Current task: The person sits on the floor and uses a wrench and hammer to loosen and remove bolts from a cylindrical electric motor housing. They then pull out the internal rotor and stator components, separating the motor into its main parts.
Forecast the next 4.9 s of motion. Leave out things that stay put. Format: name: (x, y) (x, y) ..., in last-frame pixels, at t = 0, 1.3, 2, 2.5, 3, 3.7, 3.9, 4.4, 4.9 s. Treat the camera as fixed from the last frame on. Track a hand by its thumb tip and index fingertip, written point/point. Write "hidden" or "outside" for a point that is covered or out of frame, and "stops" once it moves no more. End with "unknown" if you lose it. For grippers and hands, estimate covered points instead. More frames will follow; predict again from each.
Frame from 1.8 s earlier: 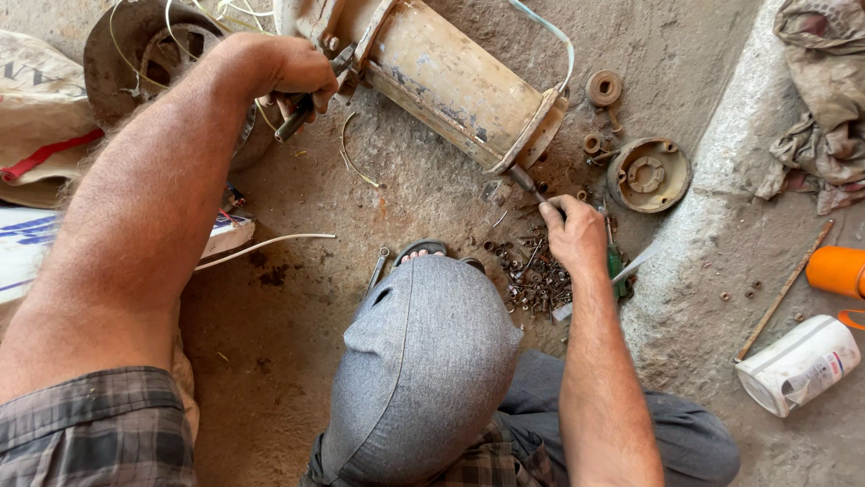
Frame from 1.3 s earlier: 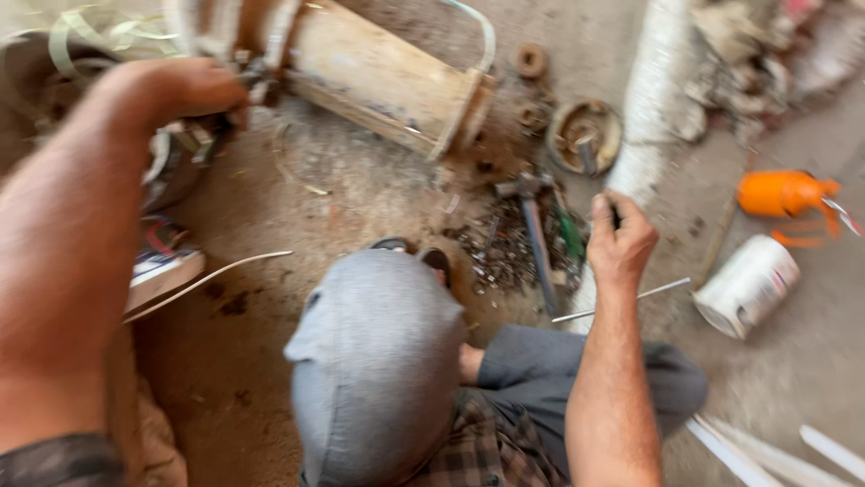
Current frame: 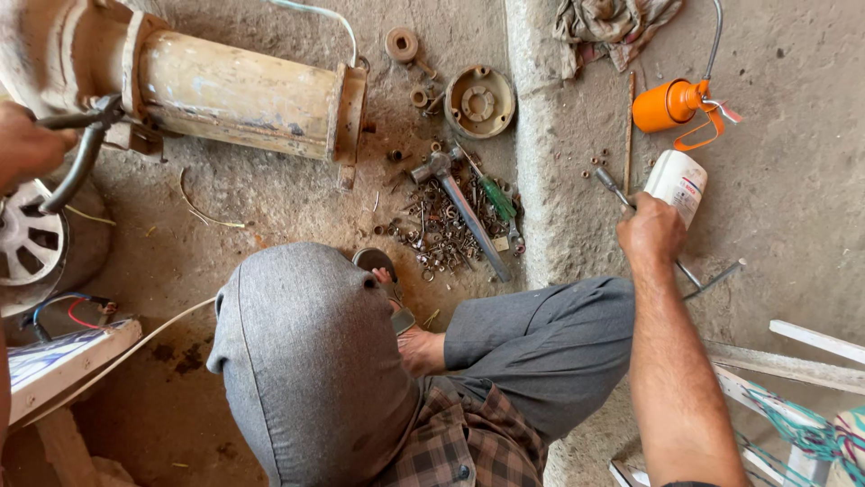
dark-handled pliers: (84, 142) (229, 364) (270, 345) (270, 345) (270, 345) (270, 345) (270, 345) hidden hidden
ball-peen hammer: (462, 206) (460, 196) (366, 21) (337, 25) (420, 82) (242, 79) (254, 101) (465, 196) (457, 204)
left hand: (102, 130)/(80, 150) (245, 355)/(186, 357) (265, 358)/(188, 360) (266, 358)/(191, 361) (265, 358)/(190, 361) (262, 359)/(187, 362) (263, 359)/(189, 363) (250, 359)/(185, 364) (258, 327)/(231, 324)
right hand: (632, 213)/(636, 201) (477, 235)/(491, 216) (424, 66)/(439, 58) (397, 5)/(402, 12) (461, 77)/(464, 73) (270, 142)/(286, 119) (283, 164)/(304, 142) (463, 235)/(482, 228) (464, 230)/(481, 214)

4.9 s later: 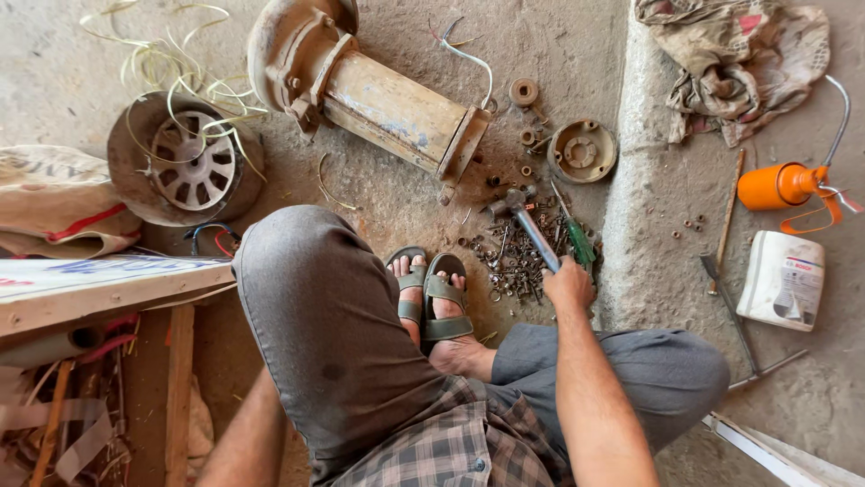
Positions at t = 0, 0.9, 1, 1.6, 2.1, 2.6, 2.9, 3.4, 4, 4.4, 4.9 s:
cylindrical motor housing with stator: (403, 118) (403, 118) (403, 118) (403, 118) (403, 118) (407, 127) (409, 142) (407, 128) stops
small dark metal bushing: hidden (510, 267) (510, 267) (549, 263) (648, 237) hidden hidden hidden outside outside outside
left hand: (337, 299)/(314, 292) (221, 231)/(261, 226) (221, 219)/(265, 218) (216, 112)/(244, 128) (245, 66)/(226, 74) (281, 23)/(255, 26) (297, 9)/(266, 15) (288, 111)/(250, 114) (321, 120)/(294, 123) (141, 120)/(160, 190) outside
right hand: (538, 266)/(559, 256) (492, 273)/(503, 259) (491, 272)/(502, 258) (538, 272)/(547, 255) (635, 267)/(638, 239) (516, 278)/(504, 234) (423, 256)/(413, 227) (399, 276)/(401, 268) outside outside outside

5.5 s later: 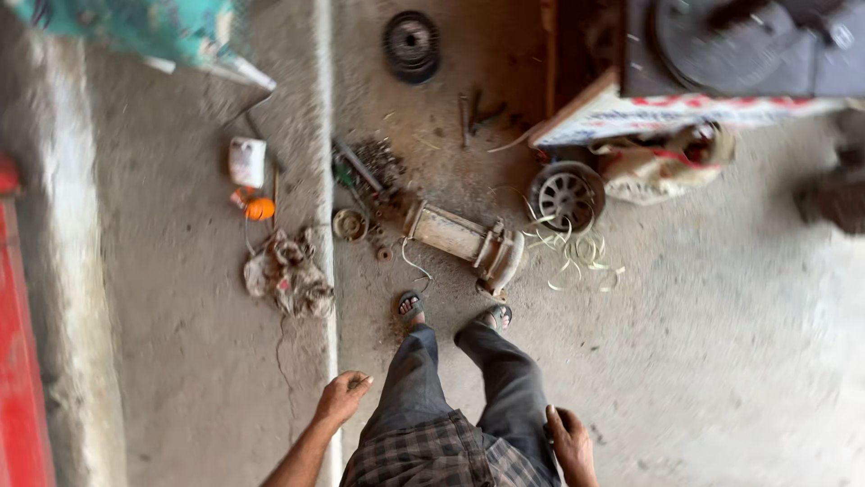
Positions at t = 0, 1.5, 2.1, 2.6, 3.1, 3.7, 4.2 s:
cylindrical motor housing with stator: (445, 231) (444, 238) (390, 227) (346, 214) (370, 200) (390, 202) (392, 201)
cast pump casing with rotor shaft: (500, 257) (508, 267) (447, 278) (394, 242) (426, 232) (434, 246) (429, 248)
left hand: (375, 377)/(368, 378) (437, 378)/(423, 368) (428, 352)/(414, 345) (412, 321)/(376, 308) (433, 292)/(406, 280) (414, 298)/(405, 293) (399, 292)/(386, 281)
right hand: (554, 406)/(555, 410) (539, 250)/(529, 262) (481, 266)/(479, 277) (420, 221)/(432, 242) (459, 222)/(463, 233) (455, 236)/(472, 240) (472, 224)/(473, 229)

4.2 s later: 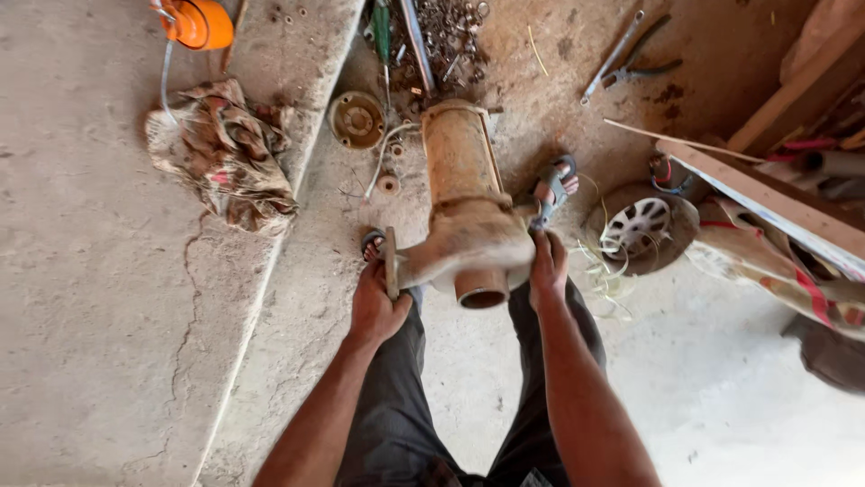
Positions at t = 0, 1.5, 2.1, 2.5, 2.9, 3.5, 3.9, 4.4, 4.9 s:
cylindrical motor housing with stator: (459, 153) (467, 147) (463, 151) (457, 154) (446, 161) (436, 165) (443, 164) (453, 170) (453, 170)
cast pump casing with rotor shaft: (473, 246) (491, 244) (490, 258) (503, 257) (508, 255) (491, 244) (521, 232) (530, 249) (548, 253)
left hand: (407, 294)/(390, 261) (370, 243)/(387, 235) (386, 226)/(402, 243) (393, 244)/(410, 272) (408, 277)/(432, 297) (427, 279)/(449, 271) (446, 280)/(462, 282) (454, 299)/(472, 300) (466, 300)/(482, 302)
right hand: (543, 232)/(535, 230) (553, 200)/(528, 203) (546, 196)/(528, 213) (551, 172)/(549, 198) (524, 163)/(532, 186) (480, 156)/(507, 160) (521, 152)/(538, 153) (534, 164)/(549, 169) (562, 168)/(571, 174)

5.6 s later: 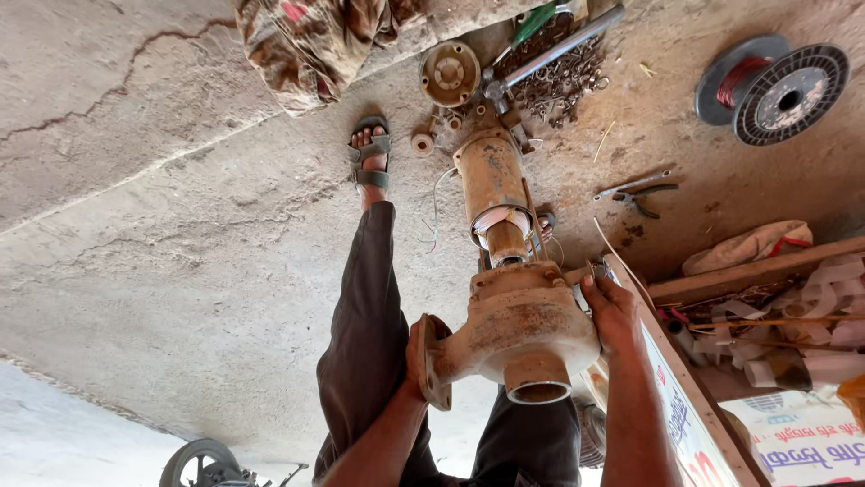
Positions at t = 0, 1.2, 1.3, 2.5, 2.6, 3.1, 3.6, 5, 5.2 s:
cast pump casing with rotor shaft: (522, 331) (528, 415) (528, 431) (450, 409) (444, 402) (416, 389) (393, 361) (366, 296) (374, 296)
left hand: (422, 319)/(439, 330) (414, 376)/(427, 392) (411, 383)/(423, 397) (374, 366)/(379, 387) (376, 366)/(382, 381) (382, 355)/(377, 369) (387, 316)/(383, 325) (377, 343)/(380, 318) (363, 327)/(369, 310)
right hand: (585, 277)/(578, 283) (615, 374)/(614, 365) (619, 395)/(603, 390) (525, 400)/(495, 390) (512, 390)/(486, 376) (458, 376)/(440, 365) (428, 372)/(416, 355) (381, 309)/(377, 295) (410, 305)/(404, 294)

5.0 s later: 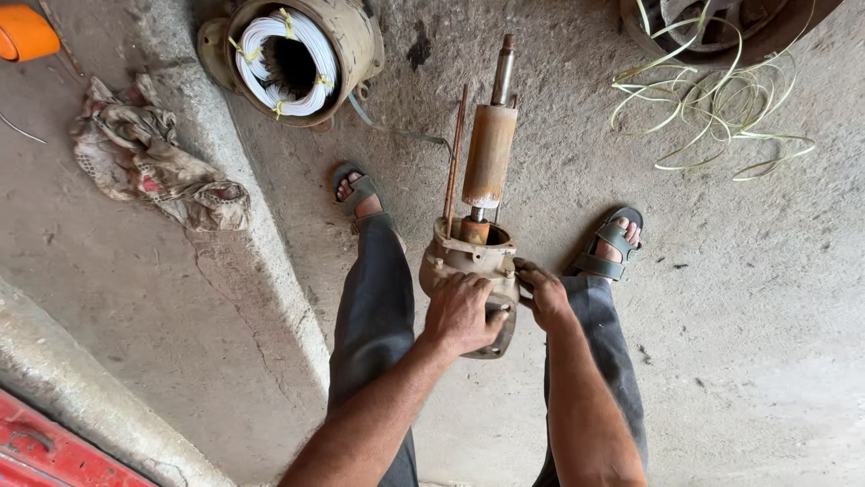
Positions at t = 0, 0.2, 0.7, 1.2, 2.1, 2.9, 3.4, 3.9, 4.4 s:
cast pump casing with rotor shaft: (469, 277) (463, 271) (456, 264) (454, 267) (455, 268) (458, 262) (457, 260) (457, 262) (460, 253)
left hand: (505, 316)/(486, 287) (485, 311)/(477, 289) (463, 316)/(467, 297) (461, 320)/(463, 312) (465, 318)/(461, 315) (476, 313)/(475, 297) (473, 315)/(471, 307) (474, 313)/(469, 309) (493, 286)/(489, 279)
right hand: (529, 268)/(517, 259) (544, 234)/(537, 229) (527, 165)/(542, 151) (492, 154)/(524, 154) (490, 184)/(542, 165) (498, 171)/(539, 153) (496, 166)/(537, 163) (503, 179)/(534, 167) (504, 274)/(522, 261)

